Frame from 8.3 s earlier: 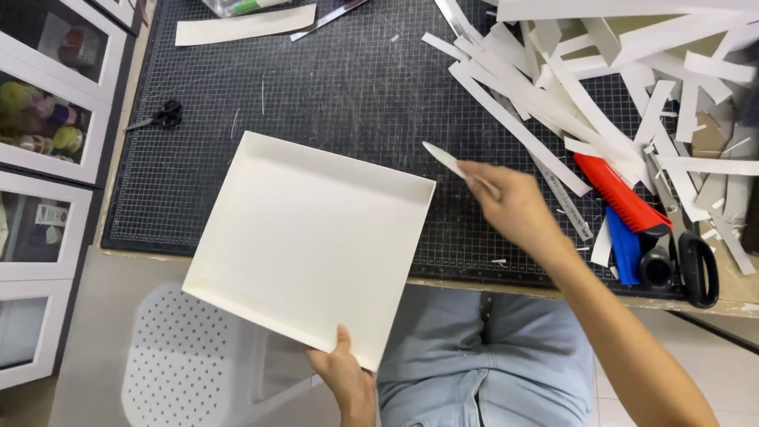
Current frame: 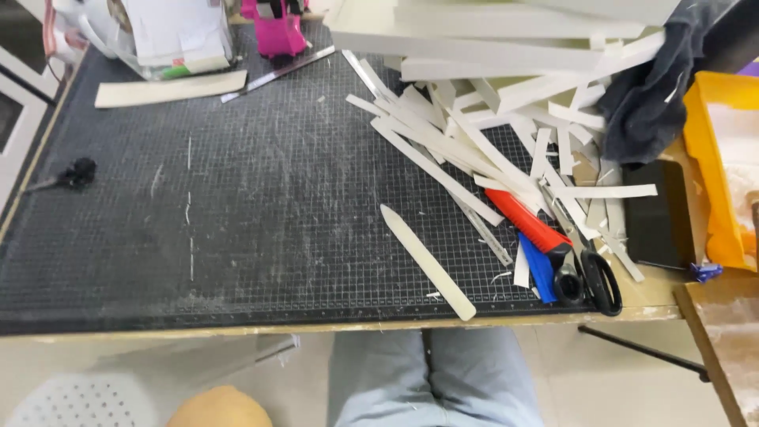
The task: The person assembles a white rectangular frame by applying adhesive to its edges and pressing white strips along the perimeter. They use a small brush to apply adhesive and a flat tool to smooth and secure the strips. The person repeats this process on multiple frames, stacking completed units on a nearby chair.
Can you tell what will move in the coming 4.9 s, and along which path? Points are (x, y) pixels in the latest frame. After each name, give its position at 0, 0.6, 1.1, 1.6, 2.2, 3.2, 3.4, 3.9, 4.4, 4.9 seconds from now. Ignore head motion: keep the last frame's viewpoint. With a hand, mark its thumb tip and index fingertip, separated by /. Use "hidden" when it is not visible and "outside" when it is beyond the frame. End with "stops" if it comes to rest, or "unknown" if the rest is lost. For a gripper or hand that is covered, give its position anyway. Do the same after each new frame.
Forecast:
white cardboard tray frame: hidden hidden outside (279, 185) (303, 179) (372, 183) (379, 175) (353, 201) (350, 192) (355, 207)
flat white bone folder: (428, 262) (428, 262) (428, 262) (428, 262) (505, 208) (511, 227) stops
wooden-handled glue brush: hidden hidden hidden hidden outside outside outside outside (626, 231) (391, 333)

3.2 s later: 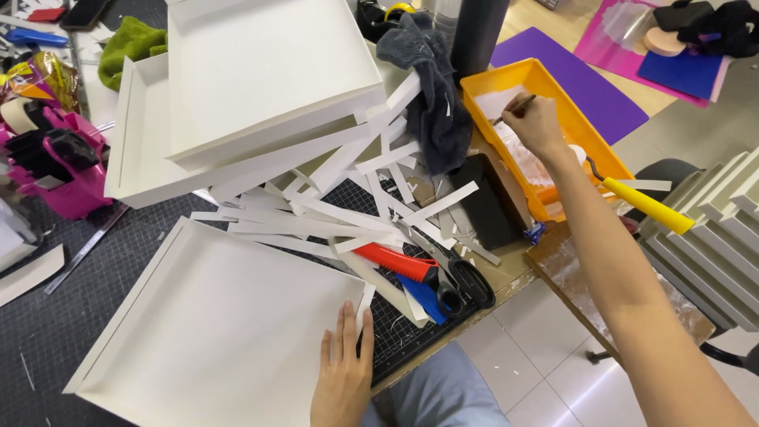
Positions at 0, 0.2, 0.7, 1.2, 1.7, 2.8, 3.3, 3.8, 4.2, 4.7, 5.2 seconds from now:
white cardboard tray frame: (225, 332) (215, 341) (223, 338) (183, 367) (169, 402) (174, 370) (180, 366) (196, 384) (173, 413) outside outside
wooden-handled glue brush: (516, 109) (531, 106) (554, 130) (454, 270) outside (374, 260) (385, 240) (320, 421) outside outside outside
left hand: (356, 352)/(368, 312) (351, 377)/(382, 348) outside outside outside outside outside outside outside outside outside
right hand: (504, 113)/(502, 118) (524, 115)/(519, 116) (550, 135)/(545, 143) unknown

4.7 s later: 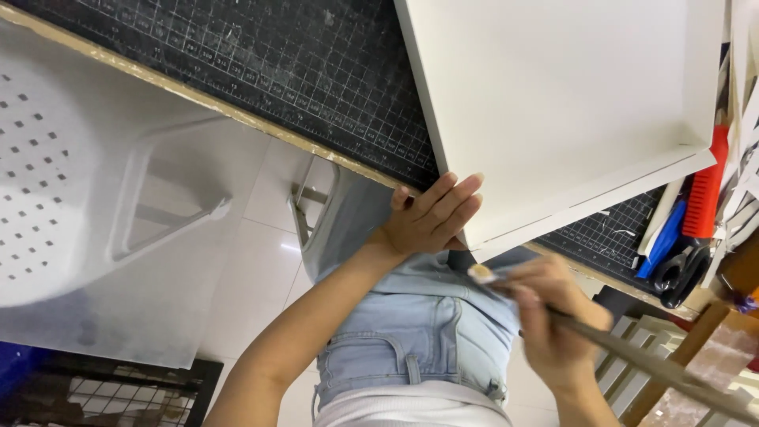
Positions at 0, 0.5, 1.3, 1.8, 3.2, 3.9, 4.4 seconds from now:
white cardboard tray frame: (563, 77) (557, 76) (585, 53) (587, 4) (485, 14) outside (636, 67)
wooden-handled glue brush: (605, 342) (642, 328) (644, 292) outside outside outside outside
left hand: (468, 251)/(479, 197) (472, 254)/(475, 196) (471, 243)/(475, 196) (479, 238)/(460, 198) outside (326, 156)/(335, 180) (634, 318)/(664, 294)
right hand: (529, 280)/(523, 285) (579, 285)/(565, 288) (592, 238)/(589, 245) outside outside outside outside

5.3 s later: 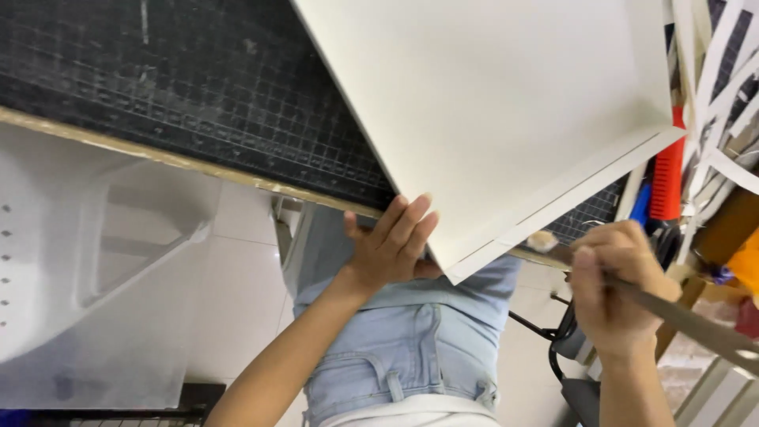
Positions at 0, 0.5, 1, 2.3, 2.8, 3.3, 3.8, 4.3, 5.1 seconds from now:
white cardboard tray frame: (486, 83) (484, 72) (498, 94) (428, 54) (439, 63) (464, 61) (481, 64) (481, 71) (459, 103)
wooden-handled glue brush: (646, 301) (745, 211) (564, 337) outside (744, 267) (737, 277) (737, 257) (723, 254) (495, 318)
left hand: (445, 275)/(434, 215) (448, 274)/(430, 215) (413, 222)/(423, 217) (383, 248)/(368, 235) (379, 252)/(351, 237) (397, 275)/(364, 237) (411, 281)/(373, 236) (426, 290)/(377, 238) (380, 239)/(368, 230)
right hand: (585, 248)/(591, 268) (719, 172)/(712, 197) (492, 297)/(491, 296) (749, 194)/(737, 215) (673, 226)/(672, 238) (683, 232)/(688, 241) (682, 217)/(678, 230) (681, 211)/(643, 223) (457, 316)/(451, 325)

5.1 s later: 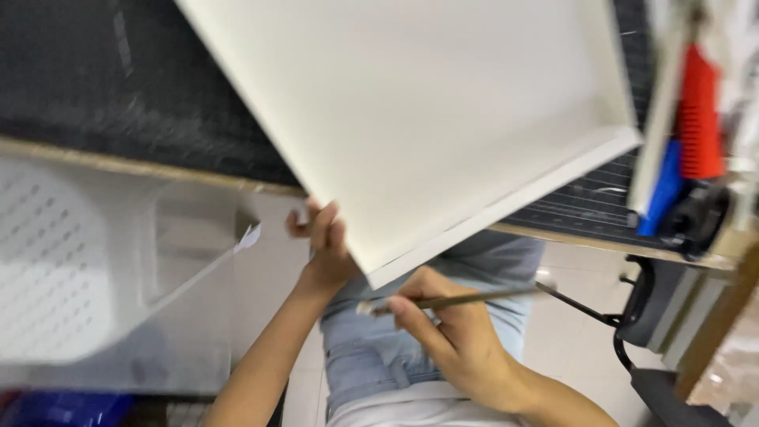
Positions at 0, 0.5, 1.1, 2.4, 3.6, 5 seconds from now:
white cardboard tray frame: (409, 83) (427, 26) outside outside outside (427, 31)
flat white bone folder: (657, 125) (657, 125) (679, 88) (675, 96) (668, 164) (699, 140)
wooden-handled glue brush: (451, 300) outside hidden hidden hidden hidden
left hand: (367, 229)/(349, 221) (449, 324)/(435, 241) (523, 181)/(527, 127) (439, 215)/(466, 102) (476, 150)/(482, 152) (440, 277)/(420, 277)
right hand: (409, 299)/(408, 309) outside (679, 132)/(680, 128) (686, 114)/(701, 91) (510, 148)/(506, 141) (655, 176)/(687, 131)

